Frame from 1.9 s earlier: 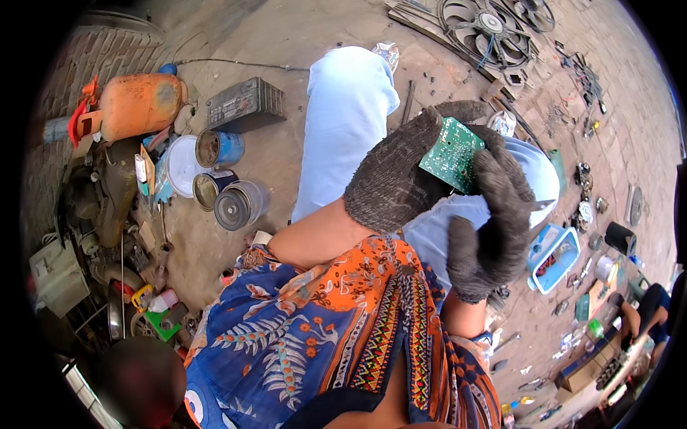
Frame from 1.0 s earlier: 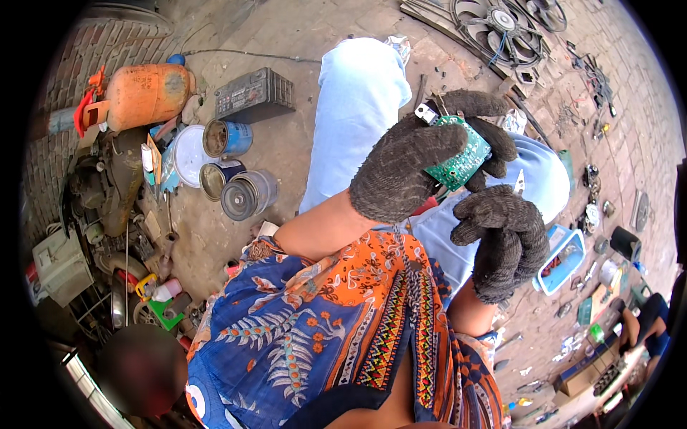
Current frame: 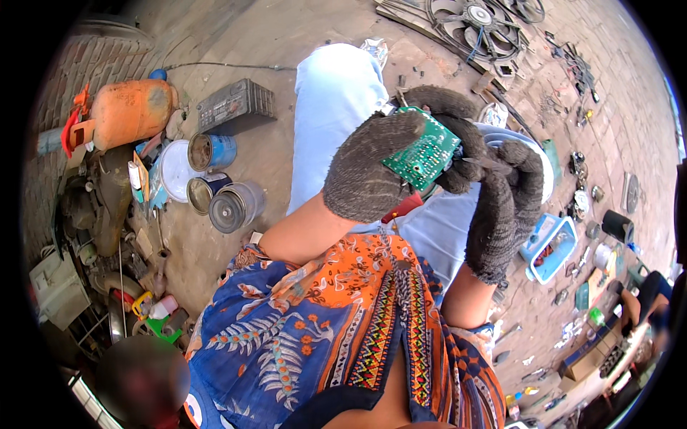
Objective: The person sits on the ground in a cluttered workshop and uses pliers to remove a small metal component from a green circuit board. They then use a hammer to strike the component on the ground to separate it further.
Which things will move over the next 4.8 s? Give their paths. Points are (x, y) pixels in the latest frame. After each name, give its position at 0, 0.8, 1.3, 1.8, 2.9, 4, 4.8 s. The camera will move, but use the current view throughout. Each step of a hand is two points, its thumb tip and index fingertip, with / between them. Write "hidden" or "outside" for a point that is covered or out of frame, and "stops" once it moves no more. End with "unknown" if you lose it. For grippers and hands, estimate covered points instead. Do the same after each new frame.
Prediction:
green circuit board: (424, 150) (418, 139) (416, 138) (413, 133) (413, 140) (404, 141) (394, 141)
small metal blade: (485, 164) (471, 169) hidden hidden hidden hidden hidden
left hand: (414, 114)/(464, 106) (365, 78)/(453, 85) (354, 108)/(432, 95) (321, 113)/(419, 84) (330, 121)/(425, 86) (328, 112)/(416, 79) (322, 114)/(407, 80)
right hand: (488, 173)/(510, 146) (462, 184)/(472, 167) (427, 172)/(445, 152) (420, 176)/(437, 152) (430, 168)/(446, 144) (417, 180)/(430, 157) (401, 187)/(410, 165)

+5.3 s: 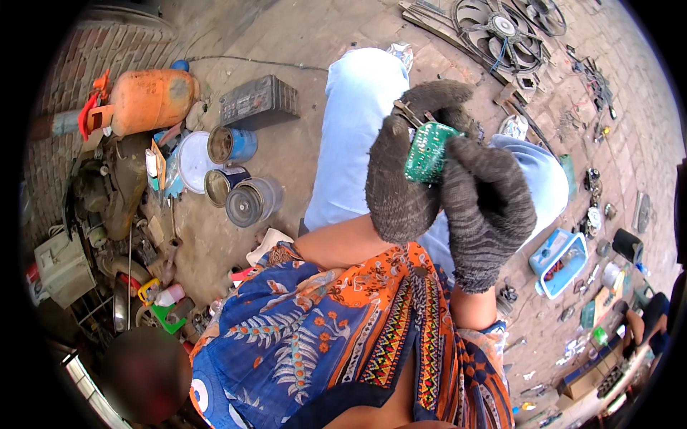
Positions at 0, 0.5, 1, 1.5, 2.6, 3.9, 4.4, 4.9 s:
green circuit board: (430, 151) (434, 148) (431, 145) (430, 146) (445, 153) hidden hidden hidden
left hand: (372, 116)/(446, 94) (367, 111)/(439, 86) (385, 110)/(448, 91) (377, 110)/(445, 87) (371, 94)/(466, 92) unknown
right hand: (445, 177)/(461, 153) (448, 180)/(464, 157) (442, 191)/(453, 164) (442, 181)/(454, 156) (456, 184)/(473, 165) (458, 187)/(476, 176) (456, 186)/(475, 177) (450, 189)/(471, 174)

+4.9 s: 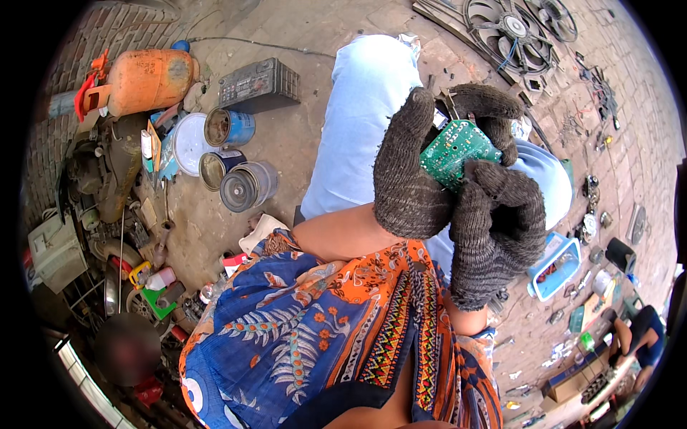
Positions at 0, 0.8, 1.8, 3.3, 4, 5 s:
right hand: (459, 188)/(481, 175) (451, 194)/(472, 175) (446, 192)/(466, 178) (449, 194)/(468, 178) (447, 194)/(466, 176) (452, 189)/(469, 171)

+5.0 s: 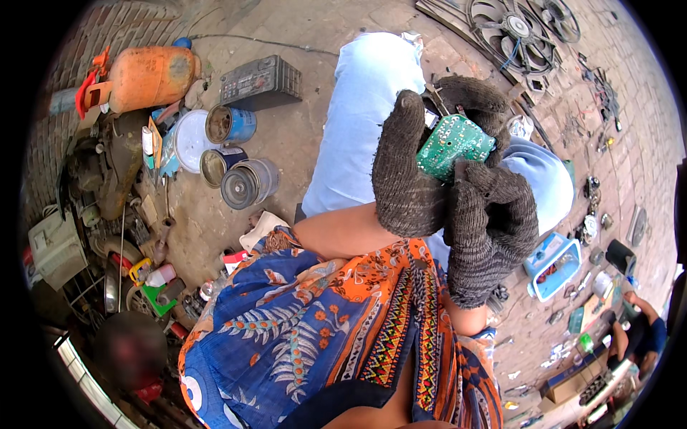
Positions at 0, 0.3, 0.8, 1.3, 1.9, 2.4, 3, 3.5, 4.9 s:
green circuit board: (455, 147) (456, 145) (461, 146) (462, 146) (463, 151) (459, 148) (458, 149) (449, 148) (445, 159)
small metal blade: (459, 172) (462, 173) (465, 175) (466, 180) (521, 238) (499, 177) hidden hidden hidden
left hand: (365, 105)/(456, 93) (375, 105)/(461, 92) (407, 86)/(486, 95) (402, 82)/(494, 94) (379, 85)/(463, 87) (412, 82)/(484, 92) (412, 89)/(482, 102) (430, 95)/(477, 98) (388, 99)/(468, 104)
right hand: (453, 187)/(470, 169) (451, 182)/(470, 168) (459, 183)/(473, 174) (461, 189)/(475, 185) (489, 212)/(498, 218) (497, 191)/(506, 180) (468, 174)/(484, 160) (465, 170)/(484, 156) (462, 174)/(479, 159)

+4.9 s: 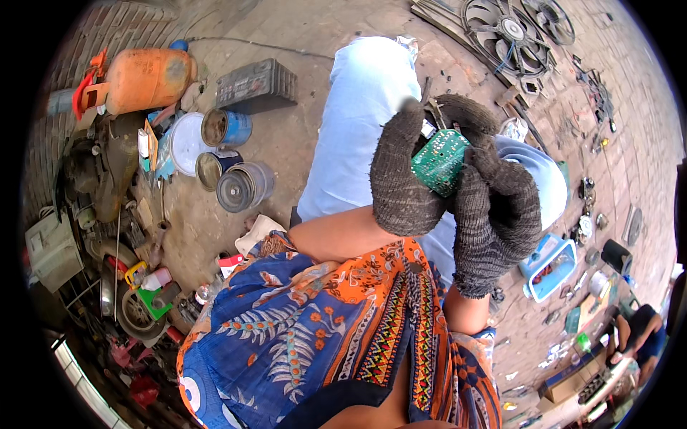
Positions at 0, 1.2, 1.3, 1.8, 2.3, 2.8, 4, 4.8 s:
green circuit board: (441, 162) (434, 163) (434, 162) (437, 162) (437, 160) (438, 159) (447, 147) (446, 144)
small metal blade: hidden hidden hidden hidden hidden hidden (475, 179) (475, 156)
left hand: (385, 103)/(463, 107) (386, 105)/(458, 109) (387, 104)/(459, 109) (397, 99)/(468, 109) (397, 95)/(468, 108) (370, 95)/(452, 95) (403, 84)/(474, 90) (403, 81)/(467, 81)
right hand: (458, 177)/(475, 162) (454, 184)/(468, 170) (454, 185)/(467, 171) (458, 183)/(474, 166) (458, 182)/(473, 163) (458, 180)/(475, 163) (429, 249)/(434, 182) (472, 177)/(490, 153)

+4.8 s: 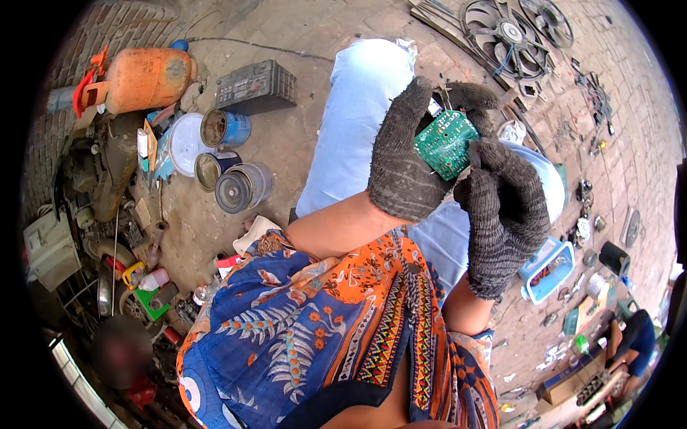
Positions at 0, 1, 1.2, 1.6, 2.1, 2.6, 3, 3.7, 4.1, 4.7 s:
left hand: (406, 84)/(468, 84) (406, 90)/(460, 85) (405, 86)/(469, 92) (406, 88)/(469, 101) (406, 91)/(469, 105) (410, 91)/(468, 105) (408, 92)/(463, 103) (408, 94)/(467, 107) stops
right hand: (472, 177)/(489, 154) (467, 171)/(490, 149) (464, 170)/(484, 150) (461, 171)/(476, 154) (466, 168)/(483, 152) (461, 175)/(476, 156) (460, 181)/(470, 162) (463, 177)/(477, 158) (462, 178)/(473, 160) (469, 174)/(481, 156)

